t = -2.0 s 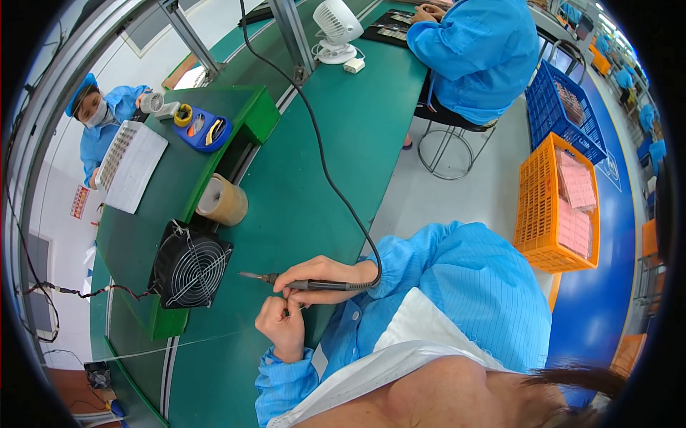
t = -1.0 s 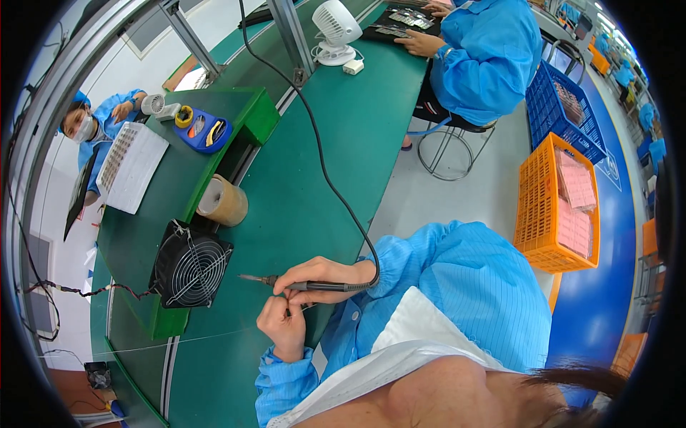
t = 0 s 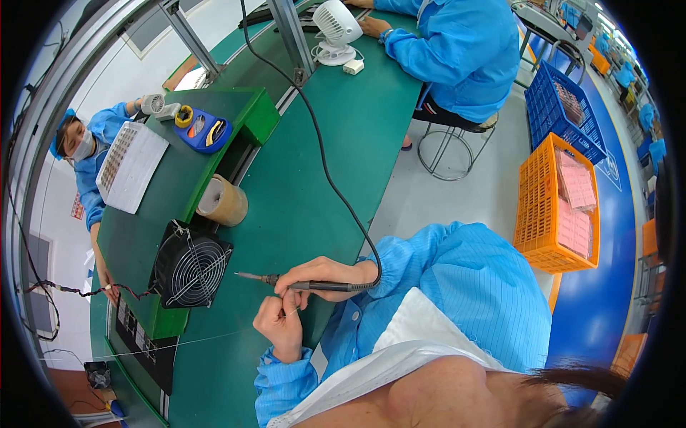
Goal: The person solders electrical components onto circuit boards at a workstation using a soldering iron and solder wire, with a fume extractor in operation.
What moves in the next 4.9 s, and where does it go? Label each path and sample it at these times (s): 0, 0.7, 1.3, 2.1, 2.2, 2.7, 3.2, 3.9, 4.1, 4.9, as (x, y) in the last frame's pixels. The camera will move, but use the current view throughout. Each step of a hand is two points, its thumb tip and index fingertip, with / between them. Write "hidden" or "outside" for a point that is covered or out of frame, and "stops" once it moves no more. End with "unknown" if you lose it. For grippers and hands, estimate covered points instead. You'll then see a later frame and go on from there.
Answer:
soldering iron: (303, 285) (313, 254) (321, 245) (320, 248) (322, 249) (320, 258) (324, 262) (324, 218) (302, 246) (260, 289)
solder wire: (220, 336) (291, 306) (189, 415) (152, 378) (172, 409) outside (222, 414) (214, 421) (218, 398) (204, 415)
black tray of circuit boards: (141, 340) (141, 340) (141, 340) (148, 338) (160, 354) (241, 403) (290, 342) (291, 298) (291, 304) (291, 304)
left hand: (287, 290)/(285, 312) (280, 297)/(281, 312) (165, 374)/(172, 367) (162, 378)/(163, 384) (176, 403)/(176, 405) outside (237, 408)/(231, 394) (219, 383)/(211, 373) (251, 368)/(245, 352) (239, 371)/(234, 370)
right hand: (297, 294)/(278, 293) (305, 267)/(290, 255) (314, 256)/(300, 245) (315, 256)/(300, 249) (315, 256)/(301, 249) (312, 264)/(294, 257) (319, 272)/(298, 261) (313, 228)/(294, 212) (309, 275)/(279, 252) (265, 302)/(242, 299)

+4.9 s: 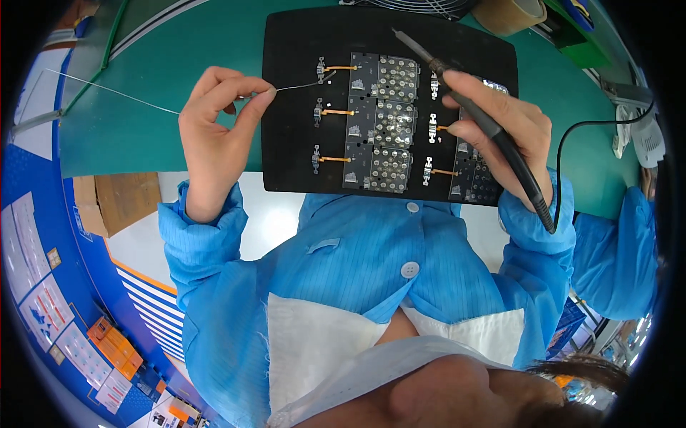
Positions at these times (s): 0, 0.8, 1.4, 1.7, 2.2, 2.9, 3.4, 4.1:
soldering iron: (480, 118) (438, 102) (433, 100) (433, 98) (433, 97) (434, 95) (437, 98) (569, 72)
solder wire: (155, 107) (171, 95) (188, 91) (308, 60) (209, 79) (211, 80) (210, 80) (174, 94)
left hand: (275, 100)/(274, 93) (278, 90)/(275, 82) (294, 78)/(290, 69) (310, 74)/(303, 63) (323, 73)/(320, 64) (324, 72)/(320, 63) (325, 71)/(319, 63) (267, 88)/(263, 84)
right hand: (454, 122)/(447, 84) (409, 101)/(398, 73) stops

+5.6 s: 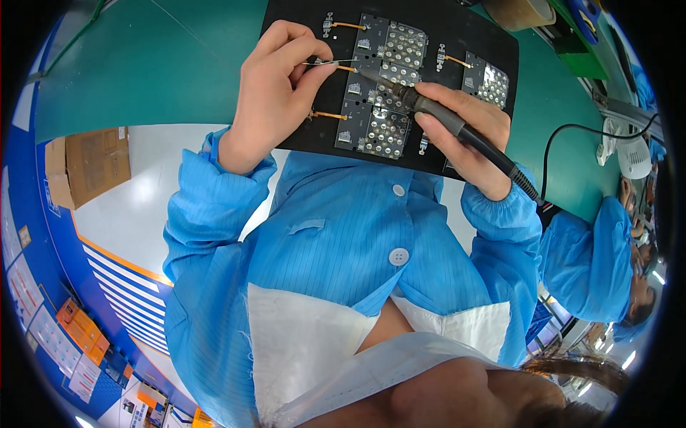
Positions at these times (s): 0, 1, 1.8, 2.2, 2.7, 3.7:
soldering iron: (450, 121) (450, 118) (456, 119) (565, 116) (557, 105) (440, 167)
solder wire: (209, 50) (336, 59) (335, 59) (319, 49) (185, 78) (331, 108)
left hand: (326, 69)/(322, 62) (340, 67)/(337, 57) (340, 68)/(337, 58) (300, 57)/(296, 54) (288, 102)/(287, 97) (327, 111)/(325, 105)
right hand: (418, 121)/(420, 86) (420, 121)/(421, 85) (424, 118)/(424, 87) (545, 95)/(552, 74) (529, 79)/(545, 58) (408, 162)/(410, 130)

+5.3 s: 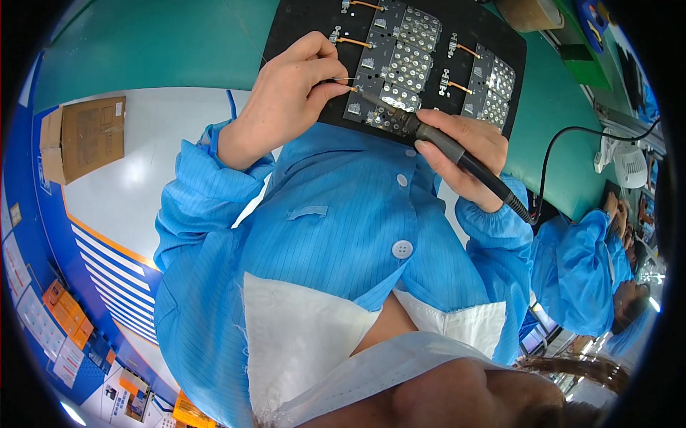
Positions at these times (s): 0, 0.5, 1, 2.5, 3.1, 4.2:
soldering iron: (450, 148) (449, 149) (452, 148) (544, 130) (534, 115) (530, 114)
solder wire: (341, 78) (339, 79) (342, 78) outside outside outside
black tray of circuit boards: (399, 60) (399, 60) (399, 60) (428, 61) (400, 65) (400, 65)
left hand: (338, 86)/(338, 80) (336, 87)/(336, 80) (338, 87)/(336, 79) (462, 100)/(482, 97) (412, 39)/(420, 34) (435, 34)/(441, 31)
right hand: (418, 144)/(421, 111) (416, 145)/(420, 110) (421, 144)/(423, 111) (510, 128)/(534, 93) (512, 102)/(518, 84) (510, 102)/(513, 84)

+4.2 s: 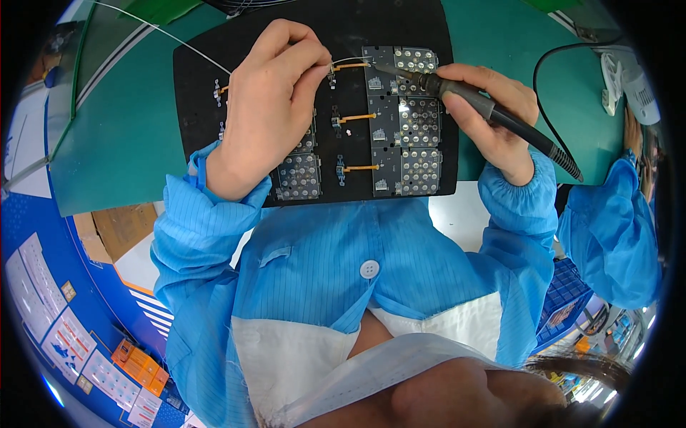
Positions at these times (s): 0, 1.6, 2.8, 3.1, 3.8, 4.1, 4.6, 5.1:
soldering iron: (479, 103) (484, 102) (551, 87) (488, 175) (481, 169) stops
solder wire: (204, 56) (232, 51) (195, 95) (203, 115) (219, 103) (227, 102) (233, 97) (237, 99)
left hand: (321, 67)/(324, 60) (347, 64)/(347, 55) (306, 110)/(307, 106) (323, 125)/(325, 121) (346, 118)/(352, 115) (352, 113)/(347, 105) (359, 110)/(356, 103) (358, 108)/(357, 99)
right hand: (445, 100)/(443, 72) (445, 99)/(446, 74) (508, 38)/(520, 7) (452, 170)/(458, 138) (445, 161)/(450, 133) (443, 163)/(450, 134) stops

